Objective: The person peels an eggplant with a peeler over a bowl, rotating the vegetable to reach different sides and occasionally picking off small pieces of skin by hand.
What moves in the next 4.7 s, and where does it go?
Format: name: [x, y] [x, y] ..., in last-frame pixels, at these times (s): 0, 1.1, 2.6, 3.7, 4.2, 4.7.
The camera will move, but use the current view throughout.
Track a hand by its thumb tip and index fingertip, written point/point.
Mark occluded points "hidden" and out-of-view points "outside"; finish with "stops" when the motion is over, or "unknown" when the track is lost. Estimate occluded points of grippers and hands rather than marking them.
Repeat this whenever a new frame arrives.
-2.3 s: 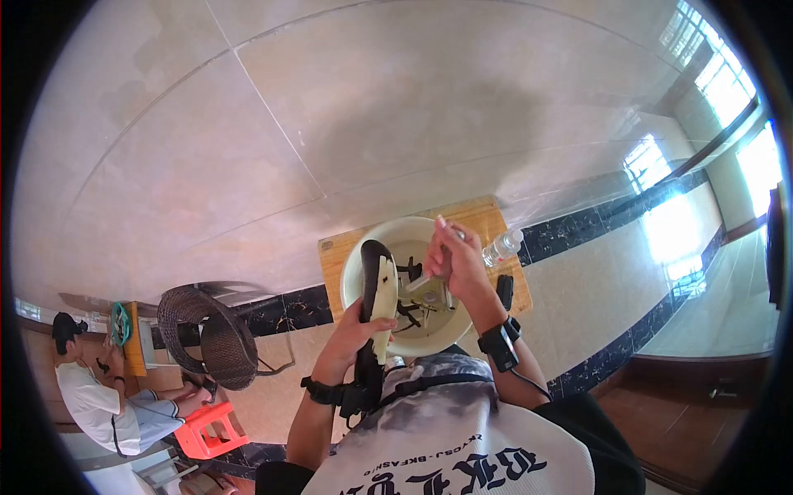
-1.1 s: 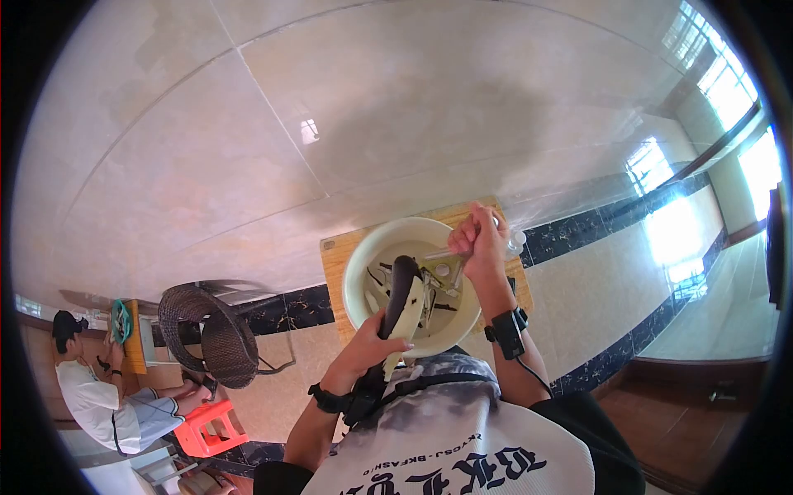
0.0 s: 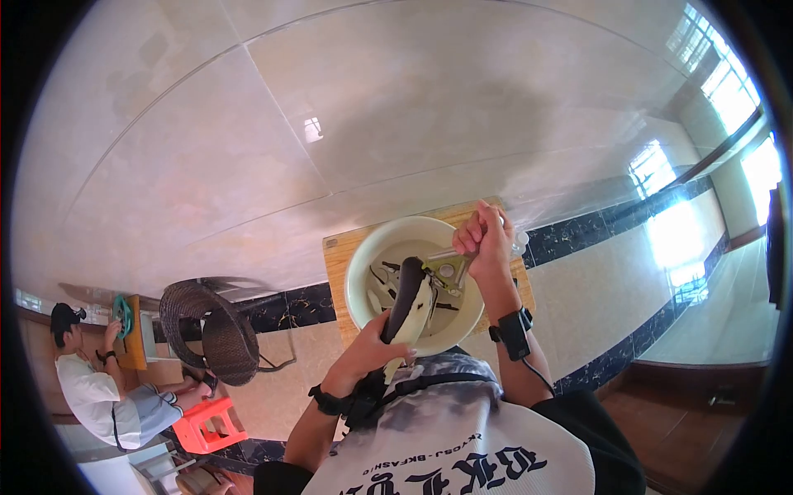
long purple eggplant: [400, 327] [398, 329] [396, 327] [389, 325] [378, 311] [402, 281]
green peeler: [447, 267] [436, 292] [428, 304] [441, 289] [430, 295] [435, 315]
left hand: [414, 351]/[407, 314] [414, 354]/[409, 318] [417, 352]/[405, 313] [409, 342]/[392, 313] [378, 308]/[375, 286] [363, 268]/[390, 258]
right hand: [483, 201]/[485, 224] [465, 217]/[471, 240] [461, 225]/[466, 249] [473, 223]/[477, 242] [436, 228]/[438, 245] [403, 275]/[401, 266]

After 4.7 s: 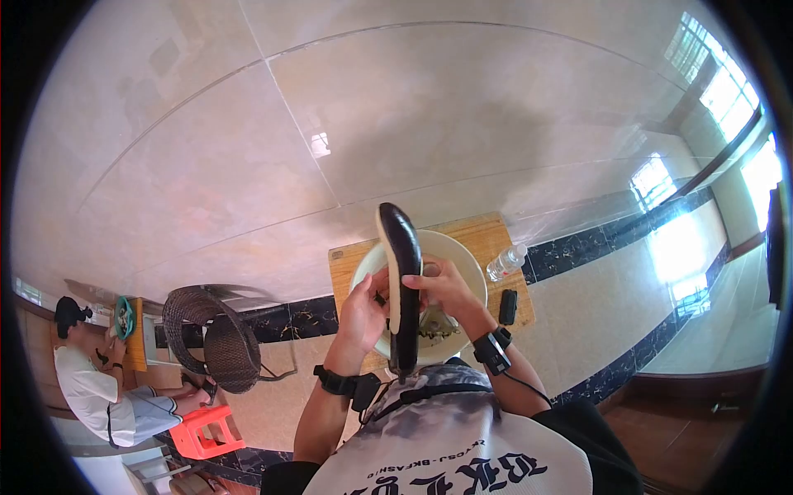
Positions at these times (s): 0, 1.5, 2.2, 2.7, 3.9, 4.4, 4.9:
long purple eggplant: [404, 287] [407, 290] [415, 304] [415, 315] [399, 304] [400, 301] [400, 309]
green peeler: [435, 319] [449, 291] [435, 302] [455, 276] [416, 305] [416, 304] [459, 255]
left hand: [368, 274]/[393, 265] [414, 332]/[414, 301] [419, 350]/[421, 304] [416, 364]/[418, 315] [382, 301]/[409, 317] [384, 301]/[403, 306] [380, 308]/[406, 323]
right hand: [405, 281]/[403, 273] [480, 215]/[482, 237] [459, 229]/[466, 251] [488, 209]/[492, 229] [433, 231]/[442, 251] [441, 231]/[447, 250] [499, 205]/[501, 221]

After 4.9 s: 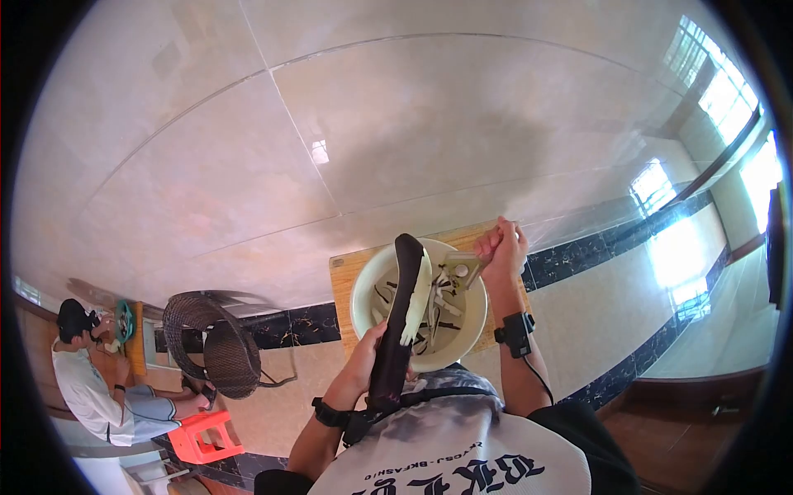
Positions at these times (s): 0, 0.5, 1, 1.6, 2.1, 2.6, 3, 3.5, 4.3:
long purple eggplant: [403, 321] [405, 321] [409, 335] [404, 322] [406, 317] [414, 331] [394, 311] [392, 311] [397, 315]
green peeler: [461, 267] [429, 319] [446, 291] [424, 328] [423, 331] [453, 285] [440, 301] [436, 310] [440, 308]
left hand: [382, 320]/[409, 335] [395, 323]/[407, 318] [396, 341]/[407, 332] [393, 322]/[411, 325] [395, 322]/[405, 306] [400, 337]/[416, 326] [411, 343]/[404, 315] [403, 345]/[395, 305] [408, 346]/[406, 308]
right hand: [501, 217]/[503, 233] [449, 246]/[458, 265] [470, 227]/[476, 245] [441, 252]/[451, 271] [440, 255]/[450, 274] [484, 219]/[489, 238] [473, 237]/[478, 254] [464, 245]/[468, 260] [472, 246]/[476, 263]

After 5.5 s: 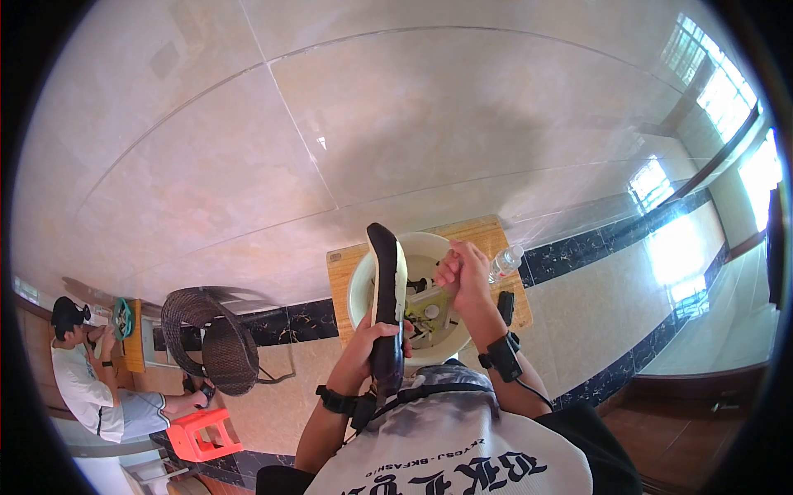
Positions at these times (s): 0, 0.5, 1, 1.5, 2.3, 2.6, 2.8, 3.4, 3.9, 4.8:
long purple eggplant: [388, 309] [401, 319] [404, 326] [398, 335] [392, 340] [390, 333] [389, 330] [398, 335] stops
green peeler: [430, 307] [415, 319] [429, 297] [436, 281] [436, 277] [445, 276] [442, 284] [430, 296] [450, 275] [435, 294]
left hand: [392, 325]/[402, 315] [385, 310]/[410, 332] [393, 319]/[411, 327] [388, 327]/[407, 332] [383, 334]/[402, 344] [373, 332]/[398, 351] [371, 324]/[399, 345] [385, 327]/[410, 353] [380, 333]/[407, 353] [394, 336]/[410, 338]
right hand: [455, 240]/[459, 256] [429, 244]/[439, 261] [448, 229]/[456, 243] [457, 218]/[463, 230] [463, 221]/[468, 233] [472, 225]/[477, 237] [467, 228]/[473, 241] [447, 232]/[456, 245] [482, 221]/[487, 234] [457, 230]/[462, 244]

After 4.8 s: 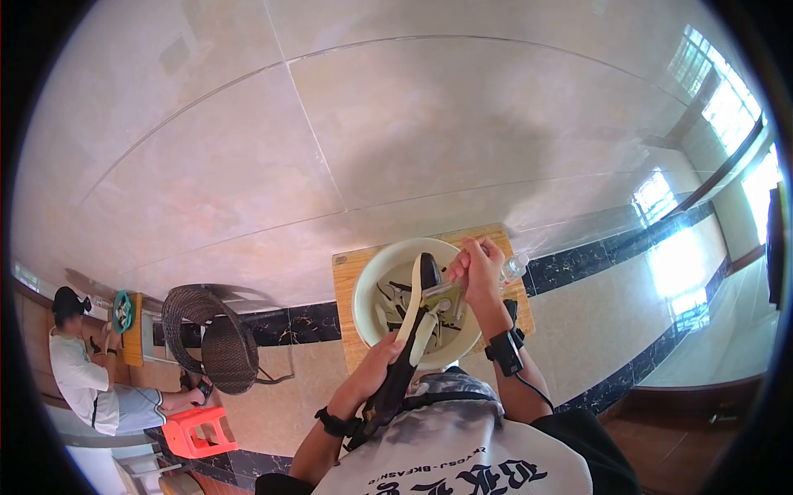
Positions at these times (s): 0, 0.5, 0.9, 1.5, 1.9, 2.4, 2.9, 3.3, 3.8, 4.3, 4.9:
long purple eggplant: [404, 344] [408, 331] [408, 330] [407, 335] [408, 340] [402, 334] [405, 326] [404, 325] [395, 337] [406, 335] [416, 337]
green peeler: [442, 299] [441, 312] [425, 326] [430, 313] [445, 293] [445, 301] [426, 324] [425, 328] [428, 321] [428, 327] [444, 306]
left hand: [400, 340]/[415, 342] [398, 329]/[412, 329] [399, 329]/[413, 328] [396, 335]/[408, 332] [398, 342]/[408, 337] [397, 343]/[403, 338] [396, 329]/[405, 325] [396, 327]/[405, 324] [389, 325]/[400, 331] [400, 331]/[414, 324] [409, 336]/[417, 341]
right hand: [466, 237]/[471, 250] [465, 247]/[473, 262] [440, 256]/[451, 273] [447, 247]/[455, 263] [468, 235]/[472, 246] [466, 244]/[472, 256] [442, 258]/[452, 273] [441, 261]/[449, 274] [436, 251]/[447, 267] [441, 256]/[450, 271] [462, 243]/[470, 257]

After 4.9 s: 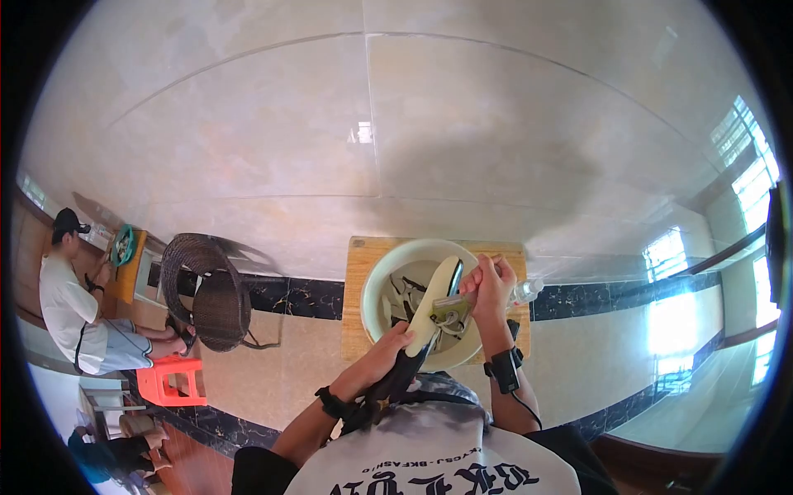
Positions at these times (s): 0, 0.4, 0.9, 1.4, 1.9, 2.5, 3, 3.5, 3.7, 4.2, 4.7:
long purple eggplant: [419, 334] [420, 335] [412, 338] [422, 339] [424, 348] [411, 343] [416, 344] [417, 346] [417, 346] [405, 330] [410, 309]
green peeler: [451, 311] [467, 295] [470, 303] [459, 310] [479, 298] [454, 321] [454, 316] [458, 311] [465, 303] [467, 308] [450, 314]
left hand: [412, 332]/[418, 338] [410, 335]/[421, 335] [406, 335]/[416, 335] [417, 345]/[422, 339] [418, 353]/[425, 339] [402, 347]/[416, 343] [412, 351]/[424, 343] [413, 358]/[426, 344] [409, 360]/[425, 343] [402, 345]/[410, 336] [408, 337]/[423, 312]
right hand: [482, 255]/[487, 270] [500, 246]/[503, 260] [506, 253]/[508, 266] [491, 259]/[495, 272] [514, 255]/[516, 267] [488, 271]/[491, 284] [490, 265]/[493, 279] [495, 259]/[498, 273] [503, 255]/[506, 268] [509, 260]/[509, 273] [489, 264]/[490, 277]

